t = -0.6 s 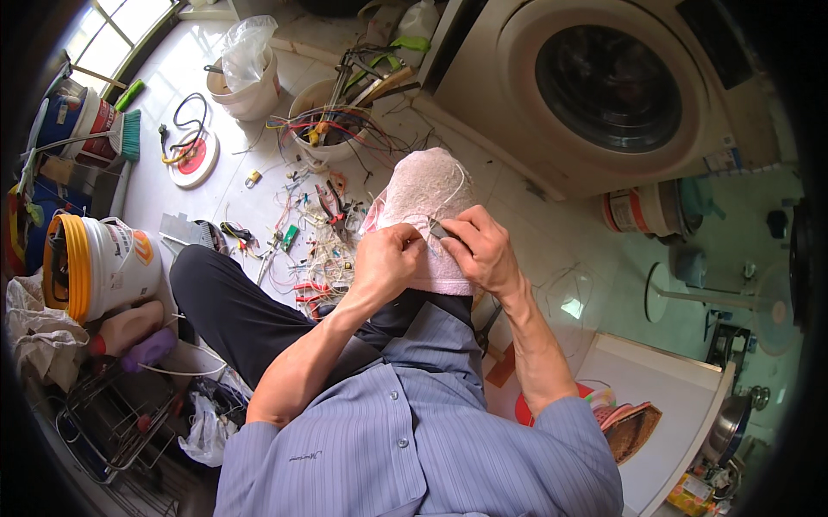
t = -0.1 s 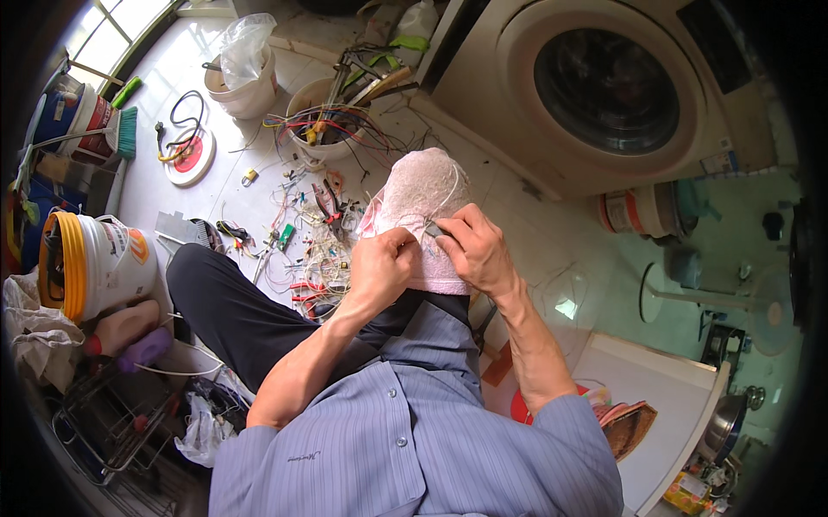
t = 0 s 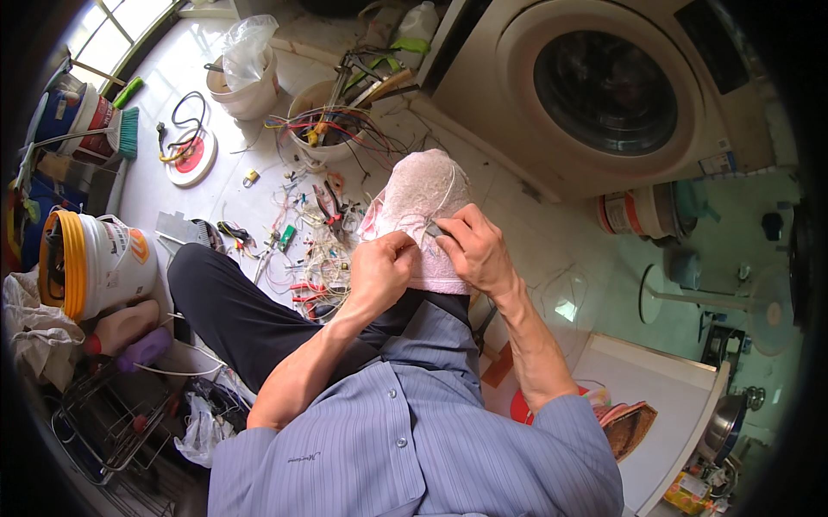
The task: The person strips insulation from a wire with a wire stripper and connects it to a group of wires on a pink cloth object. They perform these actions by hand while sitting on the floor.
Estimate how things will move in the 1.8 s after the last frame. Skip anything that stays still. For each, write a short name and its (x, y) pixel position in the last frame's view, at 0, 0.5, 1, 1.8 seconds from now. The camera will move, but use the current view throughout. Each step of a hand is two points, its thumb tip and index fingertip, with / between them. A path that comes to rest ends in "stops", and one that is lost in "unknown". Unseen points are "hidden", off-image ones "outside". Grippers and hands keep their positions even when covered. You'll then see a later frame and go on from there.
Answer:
small metal utility knife: (436, 230) (483, 238) (456, 226) (451, 245)
thin white wire: (442, 203) (420, 234) (418, 255) (418, 249)
left hand: (412, 249)/(410, 246) (413, 253)/(413, 256) (407, 269)/(408, 269) (409, 278)/(412, 265)
right hand: (443, 241)/(443, 225) (464, 236)/(458, 231) (428, 228)/(431, 236) (419, 246)/(417, 246)

